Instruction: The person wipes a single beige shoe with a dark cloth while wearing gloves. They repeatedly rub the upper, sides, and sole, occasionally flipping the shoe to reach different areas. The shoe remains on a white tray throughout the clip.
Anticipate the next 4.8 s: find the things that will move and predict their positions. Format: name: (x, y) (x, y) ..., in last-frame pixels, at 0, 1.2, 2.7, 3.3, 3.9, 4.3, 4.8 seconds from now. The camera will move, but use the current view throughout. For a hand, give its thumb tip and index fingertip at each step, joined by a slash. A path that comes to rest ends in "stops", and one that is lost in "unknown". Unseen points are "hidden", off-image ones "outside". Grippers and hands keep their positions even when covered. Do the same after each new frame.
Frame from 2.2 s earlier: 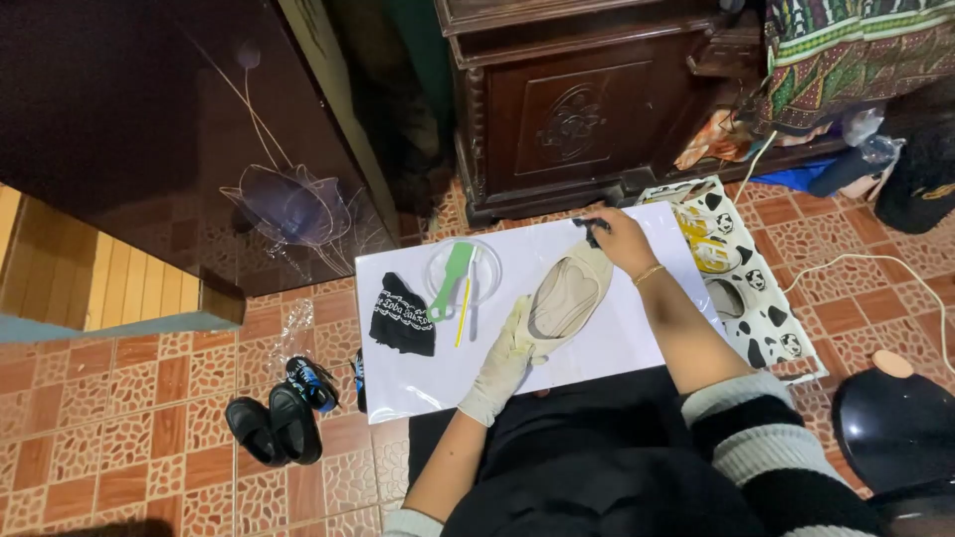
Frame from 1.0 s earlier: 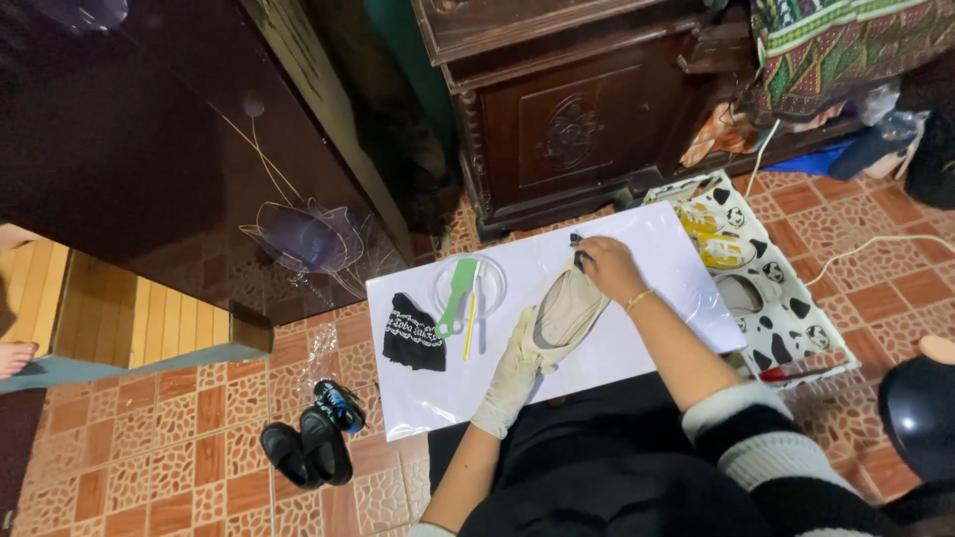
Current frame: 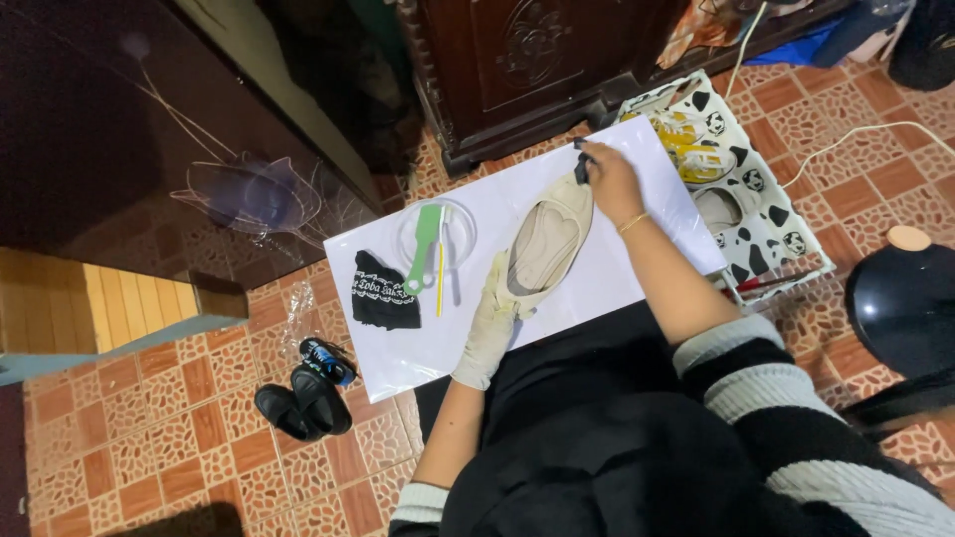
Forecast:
beige pointed flat shoe: (548, 243) (546, 243) (570, 237) (546, 243) (535, 241) (537, 224) (530, 232)
small dark wiping cloth: (582, 163) (575, 225) (504, 310) (626, 205) (516, 310) (530, 256) (536, 248)
left hand: (518, 294)/(488, 254) (533, 306)/(496, 254) (522, 304)/(515, 272) (553, 313)/(502, 262) (533, 303)/(500, 273) (519, 292)/(503, 279) (521, 299)/(501, 279)
right hand: (590, 163)/(579, 146) (582, 245)/(569, 225) (499, 307)/(497, 296) (653, 187)/(637, 193) (510, 325)/(504, 302) (528, 250)/(527, 246) (539, 248)/(536, 241)

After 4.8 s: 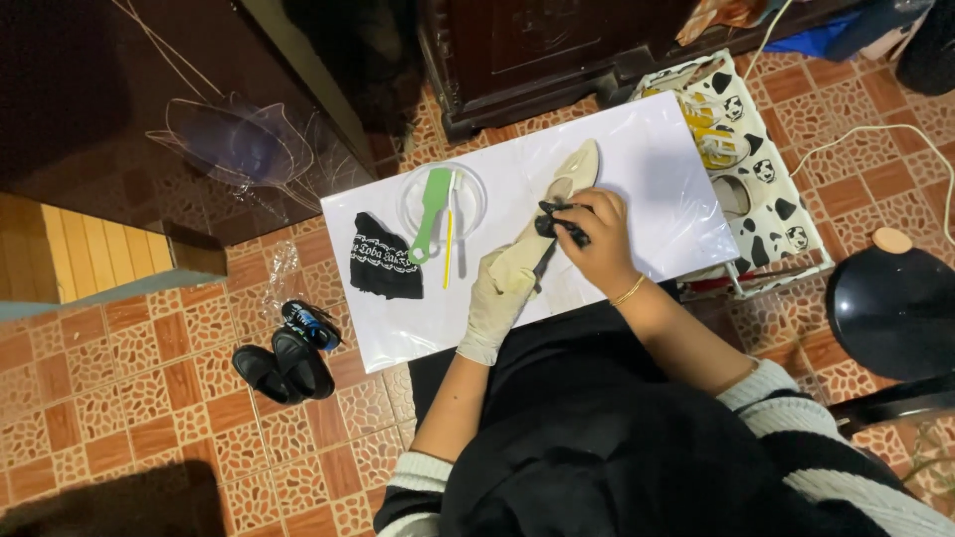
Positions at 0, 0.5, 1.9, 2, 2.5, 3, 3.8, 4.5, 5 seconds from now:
beige pointed flat shoe: (549, 206) (553, 214) (542, 227) (543, 227) (577, 236) (576, 242) (534, 221) (543, 228) (553, 227)
small dark wiping cloth: (557, 224) (510, 261) (572, 157) (575, 159) (637, 179) (605, 171) (615, 207) (623, 240) (565, 150)
left hand: (534, 275)/(513, 254) (512, 269)/(518, 266) (512, 271)/(517, 291) (513, 272)/(517, 292) (550, 302)/(540, 284) (566, 309)/(540, 255) (521, 309)/(483, 310) (535, 296)/(502, 298) (551, 293)/(522, 282)
right hand: (559, 223)/(557, 216) (510, 272)/(505, 264) (579, 163)/(583, 157) (578, 165)/(586, 157) (656, 165)/(655, 164) (608, 182)/(600, 166) (555, 207)/(543, 195) (624, 258)/(609, 247) (562, 132)/(566, 138)

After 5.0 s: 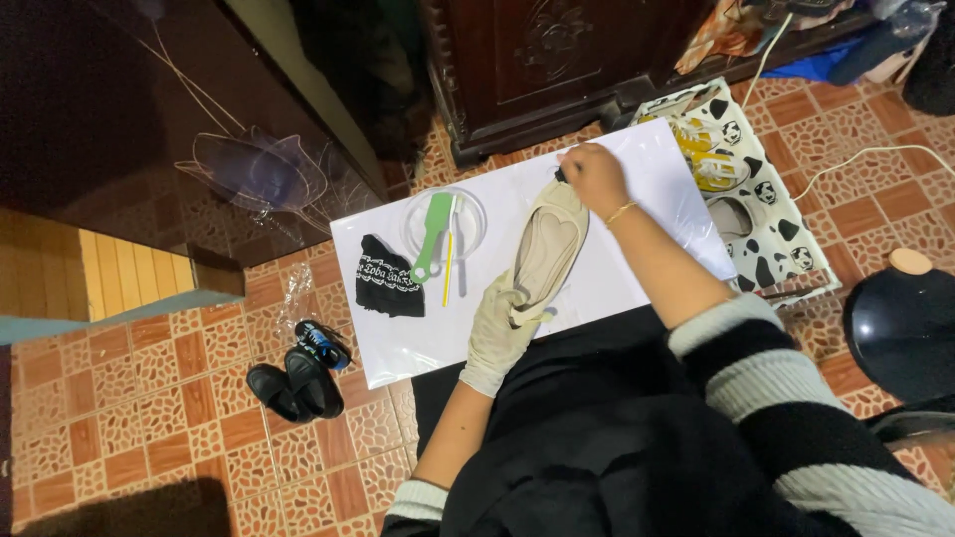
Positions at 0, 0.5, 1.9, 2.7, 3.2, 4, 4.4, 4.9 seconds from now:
small dark wiping cloth: (563, 175) (562, 162) hidden (515, 223) (505, 279) (525, 306) (534, 301) (590, 263)
left hand: (548, 312)/(520, 301) (546, 310)/(517, 300) (549, 312)/(523, 299) (550, 308)/(504, 271) (544, 305)/(461, 264) (517, 296)/(486, 262) (528, 297)/(493, 259) (530, 302)/(497, 258)
right hand: (559, 158)/(563, 164) (554, 156)/(558, 162) (544, 177)/(551, 171) (520, 224)/(514, 214) (515, 287)/(502, 281) (530, 326)/(523, 319) (533, 320)/(526, 315) (589, 279)/(584, 268)

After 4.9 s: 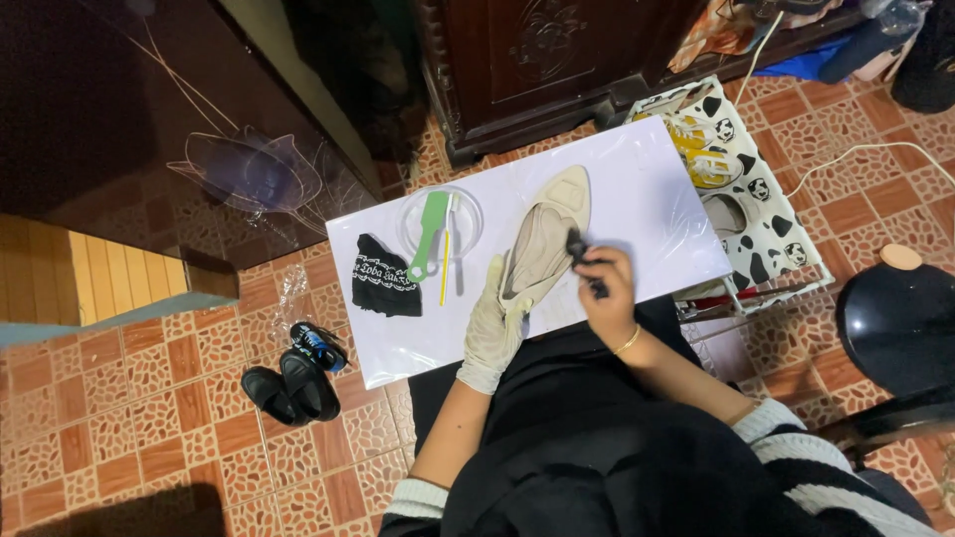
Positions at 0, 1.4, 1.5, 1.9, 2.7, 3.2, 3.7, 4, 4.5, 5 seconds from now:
beige pointed flat shoe: (545, 242) (549, 255) (545, 257) (541, 250) (534, 255) (550, 257) (587, 261) (571, 267) (571, 257) (568, 255)
small dark wiping cloth: (585, 261) (585, 266) (580, 274) (564, 282) (565, 229) (603, 236) (528, 277) (573, 243) (608, 197) (617, 189)
left hand: (525, 300)/(492, 257) (572, 357)/(528, 264) (567, 344)/(513, 257) (552, 325)/(513, 261) (511, 297)/(497, 265) (557, 335)/(510, 265) (539, 312)/(542, 296) (537, 314)/(533, 279) (528, 317)/(520, 284) (527, 303)/(516, 277)
right hand: (583, 277)/(579, 266) (582, 270)/(582, 252) (577, 280)/(576, 261) (558, 295)/(558, 277) (550, 277)/(536, 257) (613, 230)/(613, 208) (526, 310)/(510, 294) (566, 257)/(560, 244) (615, 193)/(610, 189) (634, 183)/(628, 180)

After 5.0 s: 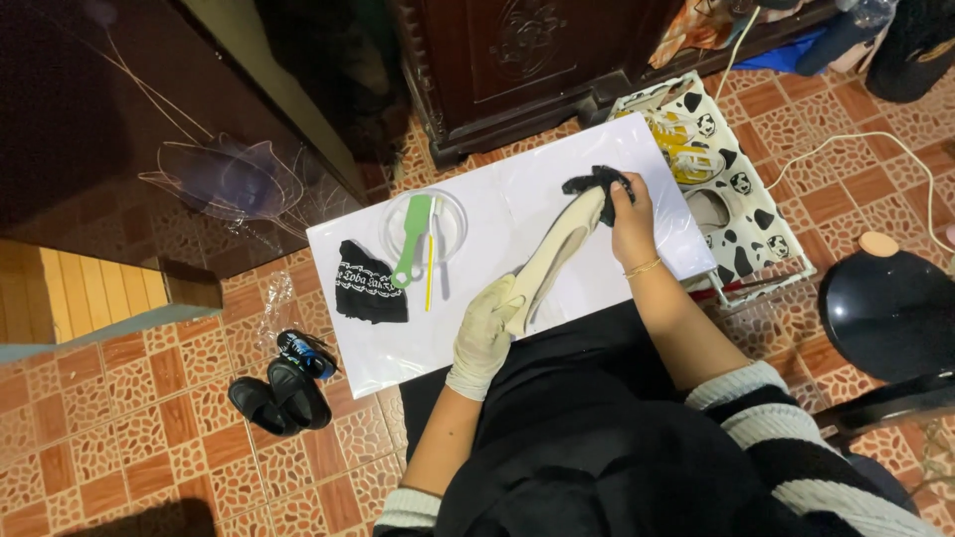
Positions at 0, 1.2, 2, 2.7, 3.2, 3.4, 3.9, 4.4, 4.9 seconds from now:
beige pointed flat shoe: (555, 257) (540, 237) (533, 248) (540, 248) (550, 250) (546, 252) (539, 263) stops
small dark wiping cloth: (601, 188) (563, 286) (474, 313) (496, 308) (487, 276) (515, 256) (535, 208) (549, 202) (573, 192)
left hand: (516, 307)/(503, 281) (542, 317)/(503, 271) (527, 313)/(494, 269) (517, 303)/(496, 279) (518, 304)/(506, 293) (521, 301)/(513, 294) (522, 301)/(514, 285) (523, 301)/(514, 282) (526, 306)/(522, 287)
right hand: (618, 181)/(611, 178) (566, 275)/(564, 260) (488, 345)/(471, 337) (507, 331)/(494, 317) (495, 305)/(486, 294) (517, 279)/(507, 262) (543, 211)/(540, 198) (554, 193)/(553, 183) (557, 183)/(571, 191)

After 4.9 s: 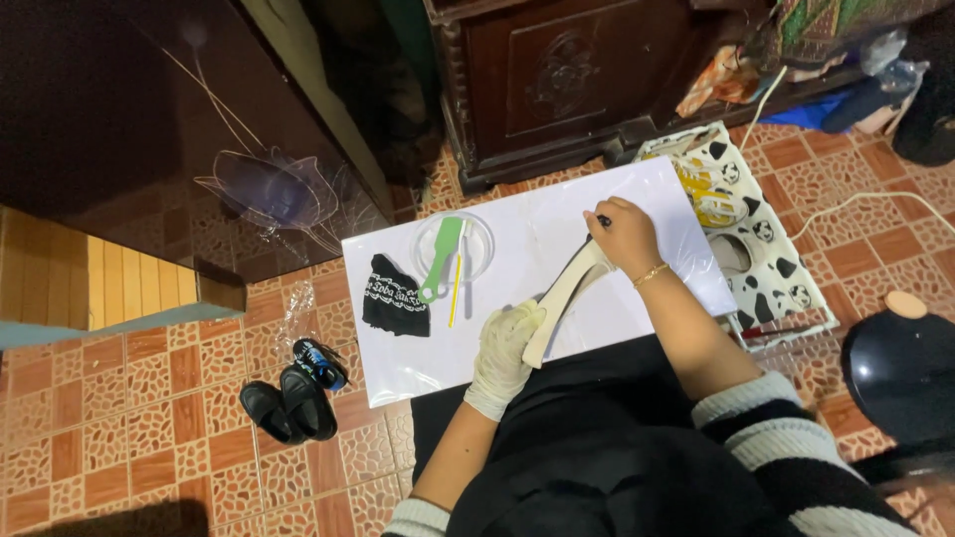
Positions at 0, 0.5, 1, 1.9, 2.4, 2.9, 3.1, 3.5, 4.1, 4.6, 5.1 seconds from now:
beige pointed flat shoe: (567, 289) (565, 284) (556, 277) stops
small dark wiping cloth: (600, 224) (595, 218) (599, 229) (594, 231) (564, 194) (581, 207) (601, 214) (603, 237) (606, 271) (529, 235) (530, 260)
left hand: (545, 329)/(543, 310) (536, 322)/(523, 292) (560, 335)/(517, 280) stops
right hand: (585, 214)/(597, 223) (609, 195)/(607, 203) (588, 246)/(599, 217) (593, 258)/(591, 230) (557, 204)/(564, 202) (576, 213)/(574, 201) (588, 225)/(606, 190) (587, 248)/(599, 233) (597, 289)/(602, 266) (521, 248)/(528, 219) (518, 272)/(529, 251)

